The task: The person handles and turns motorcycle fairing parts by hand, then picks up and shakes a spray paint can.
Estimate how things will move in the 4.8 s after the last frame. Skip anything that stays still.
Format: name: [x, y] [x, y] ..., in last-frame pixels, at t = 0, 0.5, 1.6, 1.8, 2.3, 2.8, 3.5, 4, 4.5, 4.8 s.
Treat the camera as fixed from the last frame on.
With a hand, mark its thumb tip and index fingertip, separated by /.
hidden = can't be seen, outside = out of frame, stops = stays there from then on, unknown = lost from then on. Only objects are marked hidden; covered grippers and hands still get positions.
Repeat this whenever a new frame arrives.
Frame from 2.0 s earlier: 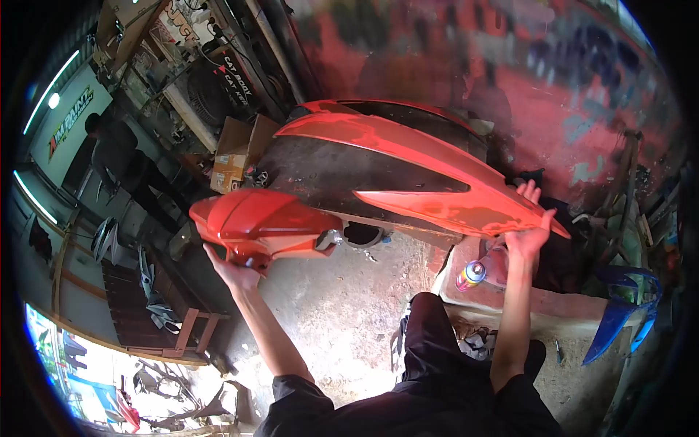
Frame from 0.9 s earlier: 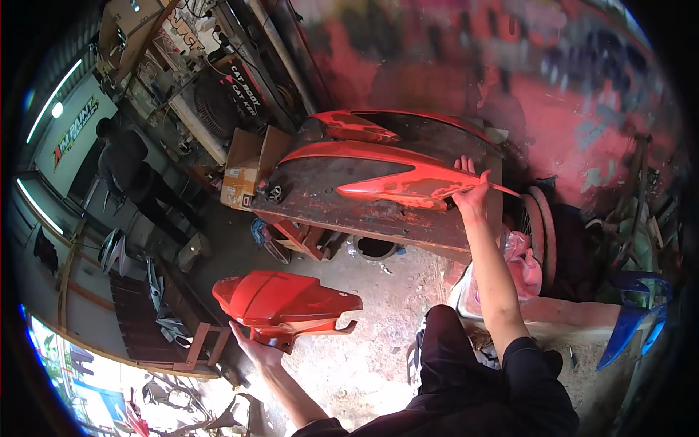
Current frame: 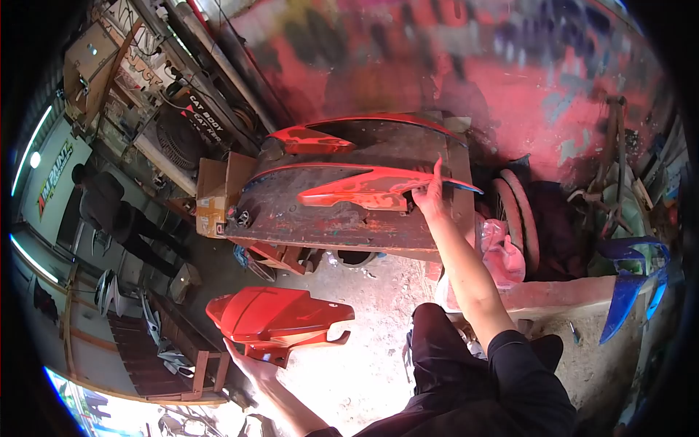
red handlebar cowl fairing: [275, 318] [281, 320] [316, 277] [409, 282] [582, 274] [552, 281] [534, 290] stops
long red side fairing with blue tip: [369, 184] [374, 186] [483, 230] stops
left hand: [224, 341]/[240, 328] [228, 339]/[251, 326] [250, 328]/[257, 299] [327, 338]/[354, 295] [536, 284]/[554, 263] [515, 293]/[532, 279] [500, 299]/[522, 289] [510, 289]/[528, 278] [501, 288]/[511, 281] [503, 291]/[508, 285]
right hand: [441, 159]/[423, 161] [454, 169]/[427, 166] [524, 233]/[513, 220] [544, 277]/[537, 268] [558, 323]/[546, 317] [558, 319]/[549, 304] [542, 318]/[538, 307] [553, 328]/[540, 305] stops

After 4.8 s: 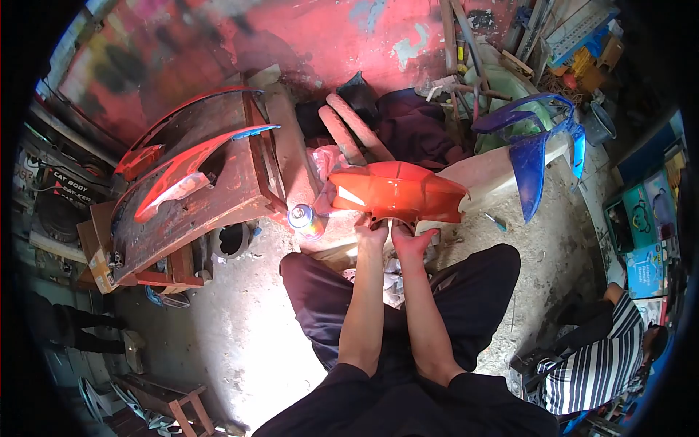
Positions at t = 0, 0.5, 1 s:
red handlebar cowl fairing: [396, 192] [396, 194] [394, 177]
left hand: [363, 212]/[366, 203] [354, 215]/[368, 208] [344, 217]/[373, 208]
right hand: [442, 228]/[414, 207] [438, 230]/[415, 193] [443, 219]/[415, 184]

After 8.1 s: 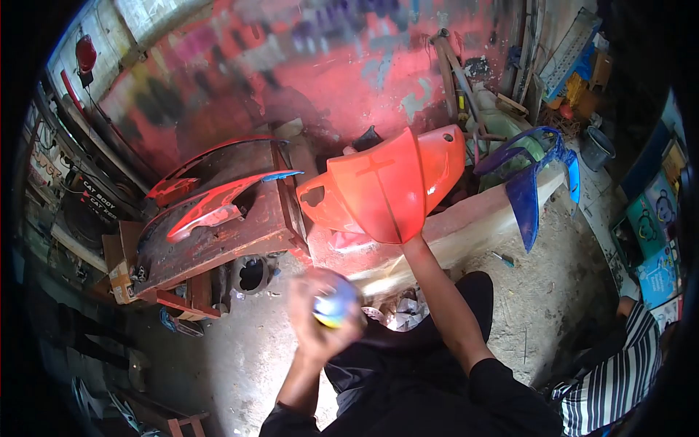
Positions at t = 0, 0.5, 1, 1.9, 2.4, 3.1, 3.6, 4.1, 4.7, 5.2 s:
multicolored spray paint can: [336, 305] [318, 286] [299, 261] [359, 262] [318, 241] [294, 261] [325, 281] [300, 288] [331, 301] [306, 289]
left hand: [344, 300]/[315, 280] [325, 276]/[287, 253] [314, 244]/[282, 226] [363, 246]/[328, 219] [331, 221]/[294, 202] [290, 237]/[255, 227] [329, 273]/[299, 253] [293, 277]/[261, 264] [325, 291]/[293, 267] [296, 270]/[271, 257]

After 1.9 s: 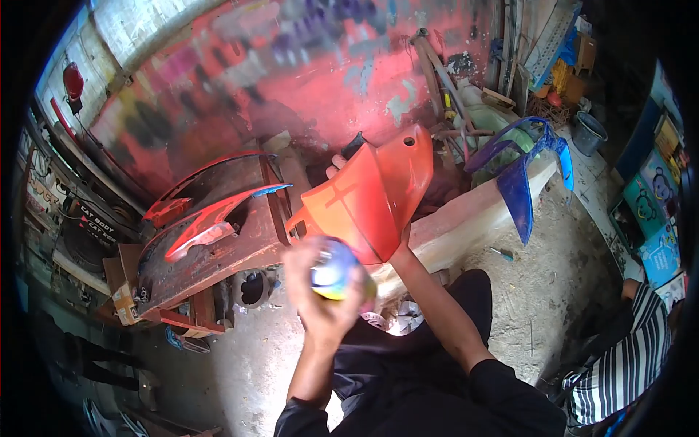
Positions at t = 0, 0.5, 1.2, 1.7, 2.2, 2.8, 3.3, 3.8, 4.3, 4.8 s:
multicolored spray paint can: [340, 273] [299, 255] [281, 275] [313, 292] [289, 300] [319, 311] [296, 301] [328, 319] [313, 318] [269, 297]
left hand: [342, 257]/[305, 234] [309, 235]/[273, 219] [275, 253]/[242, 245] [317, 284]/[287, 267] [282, 290]/[251, 280] [313, 302]/[282, 281] [284, 283]/[260, 272] [322, 308]/[296, 291] [296, 305]/[271, 289] [260, 282]/[235, 275]
right hand: [397, 189]/[362, 178] [394, 188]/[357, 177] [403, 193]/[369, 182] [405, 196]/[374, 184] [409, 198]/[378, 187] [402, 196]/[371, 185] [411, 203]/[381, 189] [411, 201]/[382, 188] unknown

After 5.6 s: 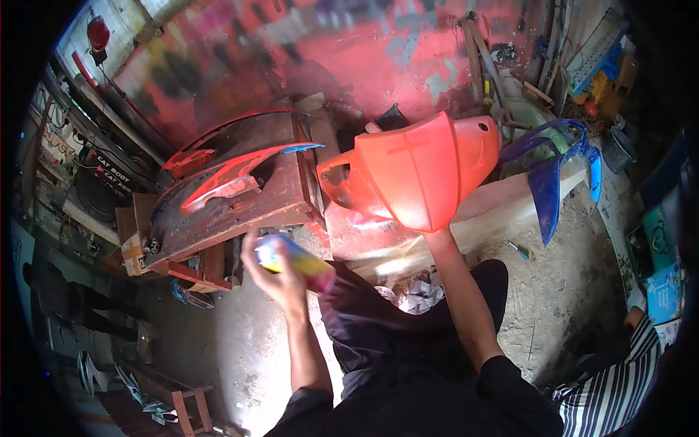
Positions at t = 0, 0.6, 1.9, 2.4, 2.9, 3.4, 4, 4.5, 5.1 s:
multicolored spray paint can: [296, 263] [338, 291] [310, 256] [287, 254] [327, 294] [311, 282] [316, 270] [348, 267] [337, 260]
left hand: [278, 241]/[257, 234] [335, 281]/[308, 258] [289, 231]/[278, 208] [261, 227]/[243, 208] [315, 285]/[292, 248] [286, 264]/[266, 243] [304, 247]/[280, 230] [344, 240]/[318, 216] [315, 237]/[280, 217]

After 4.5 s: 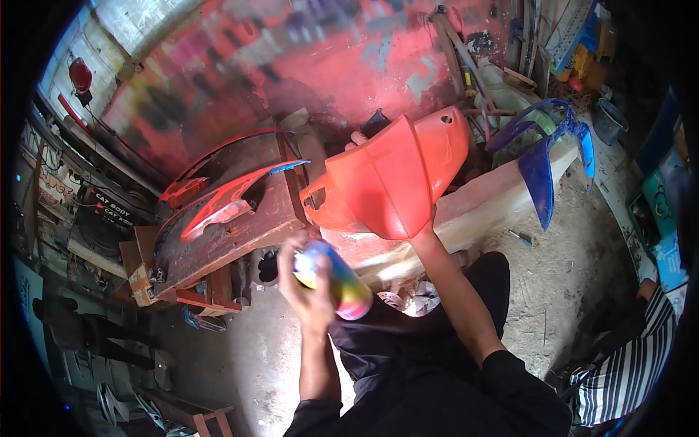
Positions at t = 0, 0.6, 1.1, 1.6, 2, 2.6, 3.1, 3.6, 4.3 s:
red handlebar cowl fairing: [386, 178] [387, 183] [382, 185] [378, 188] [377, 194] [379, 190] [394, 190] [420, 187] [415, 183]
multicolored spray paint can: [333, 280] [319, 275] [291, 253] [300, 239] [294, 237] [331, 239] [283, 276] [323, 283] [325, 292]
left hand: [325, 255]/[300, 235] [294, 256]/[262, 240] [266, 226]/[237, 216] [291, 208]/[260, 198] [279, 201]/[250, 194] [325, 198]/[300, 177] [249, 265]/[264, 254] [294, 266]/[321, 258] [294, 275]/[328, 268]
right hand: [431, 181]/[400, 167] [437, 189]/[404, 176] [437, 189]/[400, 177] [429, 191]/[393, 179] [427, 198]/[392, 188] [422, 184]/[384, 172] [442, 201]/[413, 189] [461, 199]/[441, 182] [465, 200]/[439, 188]

